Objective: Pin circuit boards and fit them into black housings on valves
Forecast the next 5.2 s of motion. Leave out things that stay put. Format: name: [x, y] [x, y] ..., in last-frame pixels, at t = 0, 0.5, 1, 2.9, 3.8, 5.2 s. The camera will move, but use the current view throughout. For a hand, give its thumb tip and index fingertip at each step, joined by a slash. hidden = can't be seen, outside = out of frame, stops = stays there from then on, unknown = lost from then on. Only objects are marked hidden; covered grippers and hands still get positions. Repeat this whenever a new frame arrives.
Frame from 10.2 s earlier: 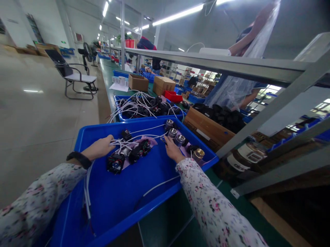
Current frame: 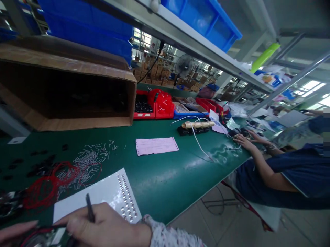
black valve housing with green circuit board: hidden [74, 223] [69, 233] [75, 233] [77, 235] [71, 227]
black tweezers: hidden hidden [97, 198] hidden hidden [80, 236]

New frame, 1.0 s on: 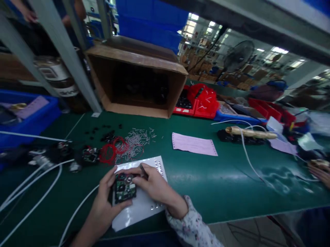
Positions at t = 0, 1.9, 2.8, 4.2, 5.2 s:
black valve housing with green circuit board: [125, 188] [128, 190] [129, 192] [129, 185] [133, 186]
black tweezers: [144, 172] hidden hidden [136, 194] [145, 160]
left hand: [130, 197]/[114, 169] [135, 202]/[125, 178] [134, 198]/[130, 180] [137, 193]/[133, 172] [137, 202]/[125, 170]
right hand: [132, 182]/[124, 175] [139, 190]/[142, 187] [139, 191]/[133, 193] [129, 201]/[126, 204] [138, 172]/[135, 171]

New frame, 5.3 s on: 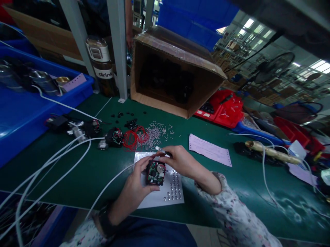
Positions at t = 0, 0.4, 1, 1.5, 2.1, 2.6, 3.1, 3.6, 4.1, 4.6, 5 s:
black valve housing with green circuit board: [156, 173] [155, 172] [155, 173] [158, 170] [156, 166] [156, 166] [156, 166] [156, 167] stops
black tweezers: [165, 152] [154, 152] [156, 151] [168, 160] [174, 167] [177, 172] [200, 184] [199, 189] [198, 188] [187, 178] [185, 175]
left hand: [157, 187]/[149, 158] [156, 187]/[147, 160] [154, 184]/[153, 163] [153, 157]/[150, 159] [152, 170]/[148, 150] [153, 175]/[147, 150] [159, 175]/[152, 152] [158, 178]/[152, 154] [157, 179]/[152, 152] [157, 184]/[152, 158] [157, 183]/[153, 157]
right hand: [159, 159]/[156, 160] [154, 159]/[155, 161] [157, 159]/[157, 158] [162, 162]/[162, 169] [165, 167]/[158, 162] [164, 175]/[160, 164] [197, 177]/[187, 182] [187, 182]/[184, 185] [186, 182]/[185, 185] [183, 176]/[183, 177] [177, 174]/[176, 173]

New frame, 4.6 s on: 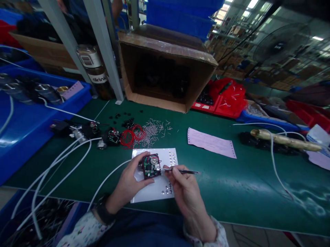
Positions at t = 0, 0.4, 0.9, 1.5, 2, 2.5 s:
black tweezers: [179, 171] [177, 168] [177, 168] [178, 168] [207, 173] [164, 156]
left hand: [152, 178]/[147, 154] [153, 177]/[147, 154] [153, 177]/[147, 153] [152, 176]/[143, 154] [148, 173]/[151, 164] [150, 173]/[148, 154]
right hand: [175, 169]/[176, 171] [167, 167]/[168, 167] [165, 167]/[167, 166] [164, 166]/[166, 166] [193, 161]/[182, 164] [159, 156]/[158, 166]

